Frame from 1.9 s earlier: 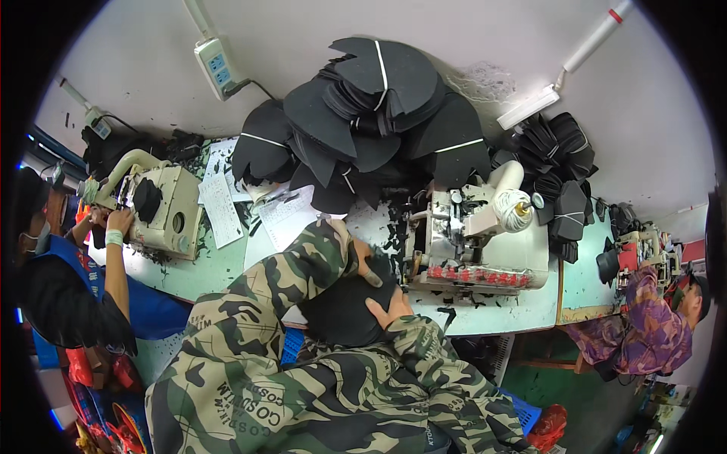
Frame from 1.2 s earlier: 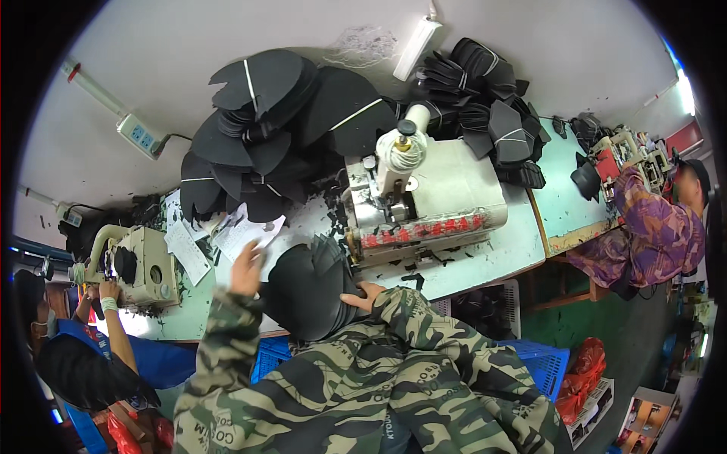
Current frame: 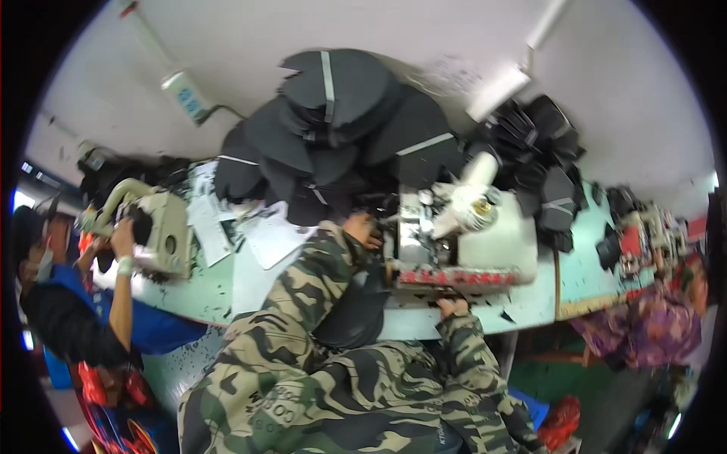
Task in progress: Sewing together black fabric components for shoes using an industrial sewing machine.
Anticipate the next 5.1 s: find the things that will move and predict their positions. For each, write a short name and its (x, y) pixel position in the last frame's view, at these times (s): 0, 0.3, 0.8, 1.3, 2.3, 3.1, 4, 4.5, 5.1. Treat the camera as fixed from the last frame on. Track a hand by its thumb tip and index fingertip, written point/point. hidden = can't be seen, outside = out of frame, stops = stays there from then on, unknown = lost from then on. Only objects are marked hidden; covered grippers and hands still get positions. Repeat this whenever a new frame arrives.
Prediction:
stack of black shoe uppers: (354, 309) (354, 309) (354, 309) (354, 309) (338, 304) (327, 307) (335, 313) (334, 312) (326, 302)
left hand: (371, 221)/(376, 220) (359, 216)/(371, 229) (351, 214)/(356, 223) (362, 215)/(364, 211) (313, 292)/(297, 263) (336, 283)/(320, 254) (366, 273)/(344, 268) (360, 293)/(339, 274) (262, 286)/(284, 293)
right hand: (435, 304)/(440, 301) (427, 297)/(439, 294) (417, 297)/(428, 294) (419, 303)/(426, 295) (376, 319)/(382, 306) (354, 319)/(380, 316) (365, 292)/(381, 295) (357, 310)/(375, 312) (340, 306)/(362, 317)

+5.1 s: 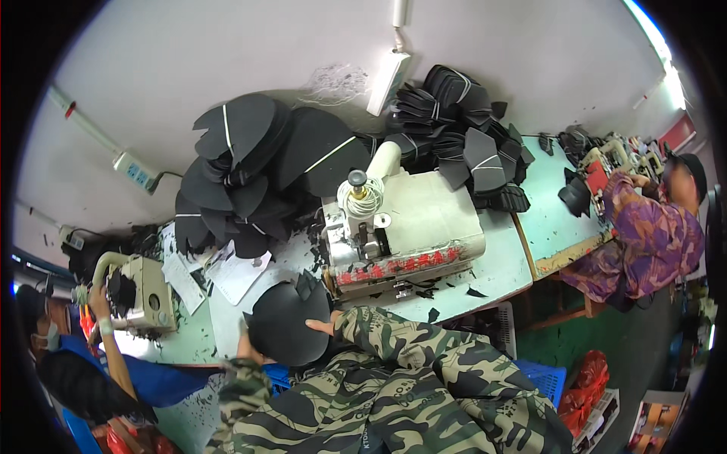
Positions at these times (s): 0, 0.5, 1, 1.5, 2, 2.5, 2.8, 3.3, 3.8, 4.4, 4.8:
stack of black shoe uppers: (290, 321) (299, 308) (307, 318) stops
black shoe upper piece: hidden hidden hidden hidden hidden hidden hidden hidden (307, 325) (362, 293) (366, 296)
left hand: (239, 320)/(263, 324) (273, 291)/(256, 271) (283, 291)/(279, 281) (340, 210)/(334, 200) (346, 209)/(342, 197) (351, 207)/(345, 195) (350, 207)/(351, 199) (310, 234)/(312, 224) (305, 309)/(309, 297) (337, 258)/(333, 258) (339, 250)/(338, 249)
right hand: (307, 323)/(336, 330) (326, 324)/(337, 331) (382, 296)/(387, 275) (341, 274)/(335, 253) (353, 273)/(347, 252) (356, 273)/(349, 249) (354, 273)/(347, 251) (351, 275)/(343, 252) (364, 332)/(366, 294) (391, 290)/(386, 287) (376, 311)/(366, 311)

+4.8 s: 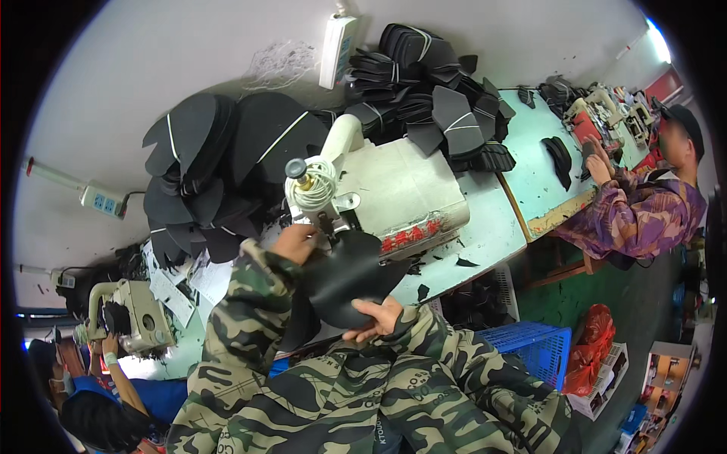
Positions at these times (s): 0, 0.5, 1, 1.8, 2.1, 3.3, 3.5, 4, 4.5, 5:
tied bundle of small black pieces: (458, 119) (458, 119) (458, 119) (458, 119) (458, 119) (531, 191) (503, 197) (492, 189) stops
black shoe upper piece: (352, 278) (440, 202) (440, 202) (440, 202) (440, 202) (440, 202) (440, 202) (440, 202) (440, 202) hidden
black shoe upper piece: hidden (285, 303) (316, 324) (343, 279) (352, 277) (397, 187) (397, 187) (397, 187) (397, 187) hidden
black shoe upper piece: hidden hidden hidden hidden hidden (284, 299) (284, 299) (347, 295) (354, 286) (418, 190)
left hand: (312, 238)/(312, 236) (261, 295)/(254, 274) (308, 302)/(311, 292) (314, 248)/(312, 255) (311, 241)/(314, 243) (253, 294)/(248, 276) (255, 289)/(250, 273) (311, 271)/(314, 271) (323, 239)/(322, 243) (263, 289)/(253, 279)
right hand: (358, 299)/(349, 299) (364, 244)/(375, 213) (323, 200)/(337, 162) (369, 271)/(366, 271) (358, 303)/(350, 304) (512, 196)/(522, 187) (495, 202)/(499, 207) (375, 297)/(365, 279) (370, 294)/(362, 294) (387, 281)/(384, 248)

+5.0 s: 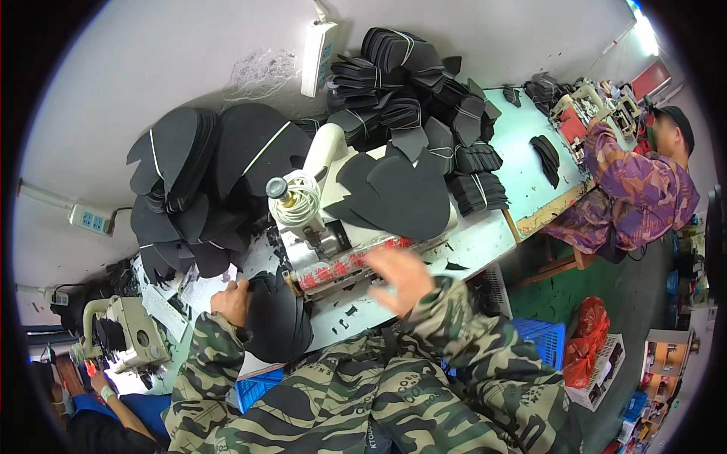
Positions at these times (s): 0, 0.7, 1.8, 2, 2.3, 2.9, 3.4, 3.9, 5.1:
black shoe upper piece: (276, 316) (342, 293) (410, 202) (410, 202) (410, 202) hidden hidden hidden hidden
black shoe upper piece: hidden hidden (333, 305) (335, 293) (341, 295) (414, 204) (414, 204) (414, 204) hidden
black shoe upper piece: hidden hidden hidden hidden hidden (278, 316) (312, 340) (342, 294) (415, 204)
left hand: (254, 302)/(244, 292) (307, 250)/(308, 251) (304, 284)/(304, 285) (300, 265)/(298, 270) (309, 254)/(309, 259) (260, 308)/(252, 290) (301, 332)/(303, 323) (306, 266)/(307, 267) (291, 319)/(294, 310)
right hand: (377, 290)/(371, 257) (355, 295)/(350, 296) (359, 302)/(353, 293) (355, 279)/(352, 277) (355, 303)/(348, 303) (359, 286)/(360, 260) (278, 213)/(275, 179) (365, 283)/(361, 279) (355, 328)/(341, 292)

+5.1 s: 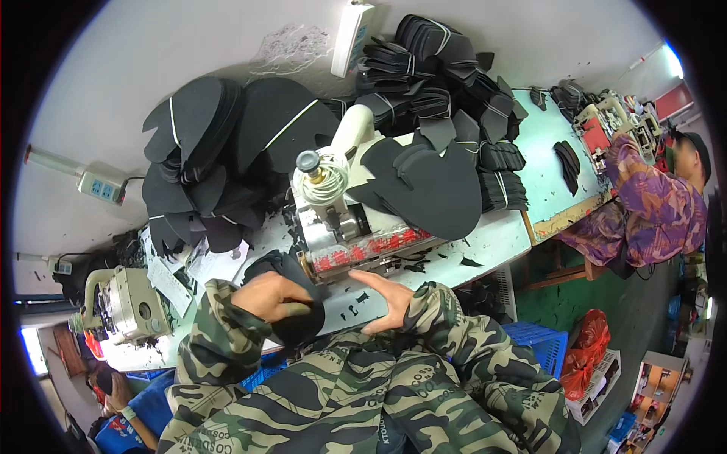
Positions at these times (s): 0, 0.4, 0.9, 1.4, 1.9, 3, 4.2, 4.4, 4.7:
black shoe upper piece: (299, 314) (347, 283) (423, 212) (443, 194) (443, 194) hidden hidden hidden hidden
black shoe upper piece: hidden hidden (285, 301) (315, 328) (343, 277) (444, 195) stops
black shoe upper piece: hidden hidden hidden hidden hidden (346, 288) (337, 286) (369, 313) (378, 312)
left hand: (299, 304)/(302, 295) (313, 245)/(310, 251) (277, 259)/(263, 254) (315, 318)/(321, 308) (317, 237)/(314, 238) (313, 273)/(317, 271) (333, 274)/(339, 279) (344, 288)/(353, 293) (332, 237)/(355, 262)
right hand: (364, 317)/(353, 279) (365, 267)/(362, 264) (439, 245)/(441, 223) (364, 315)/(354, 280) (364, 264)/(360, 259) (370, 295)/(363, 280) (373, 321)/(369, 278) (372, 261)/(375, 232) (387, 261)/(385, 252)

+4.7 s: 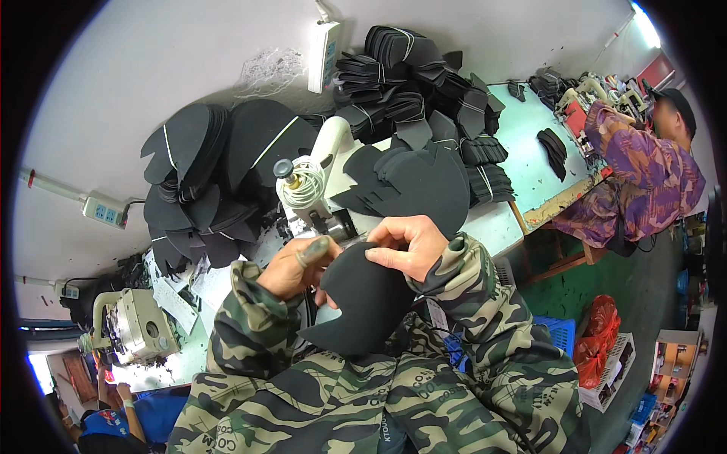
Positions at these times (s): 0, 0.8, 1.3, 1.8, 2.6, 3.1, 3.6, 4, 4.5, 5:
black shoe upper piece: (363, 302) (429, 182) (440, 185) (440, 185) hidden hidden hidden hidden hidden hidden
black shoe upper piece: hidden (281, 304) (312, 328) (343, 279) (424, 187) (424, 187) (424, 187) hidden hidden hidden
black shoe upper piece: hidden hidden hidden hidden (281, 306) (340, 285) (380, 247) (427, 190) stops
black shoe upper piece: hidden hidden hidden hidden hidden hidden hidden (281, 307) (281, 307) (339, 288)
left hand: (317, 236)/(343, 260) (260, 304)/(247, 280) (309, 311)/(315, 304) (310, 252)/(310, 254) (255, 294)/(245, 275) (306, 256)/(304, 258) (279, 252)/(273, 249) (262, 287)/(259, 278) (258, 289)/(251, 288) (306, 262)/(303, 258)
right hand: (372, 255)/(370, 248) (402, 244)/(403, 200) (275, 183)/(277, 158) (365, 271)/(364, 270) (400, 262)/(395, 232) (358, 277)/(358, 275) (408, 255)/(403, 249) (374, 285)/(369, 259) (364, 306)/(360, 283) (360, 288)/(354, 281)

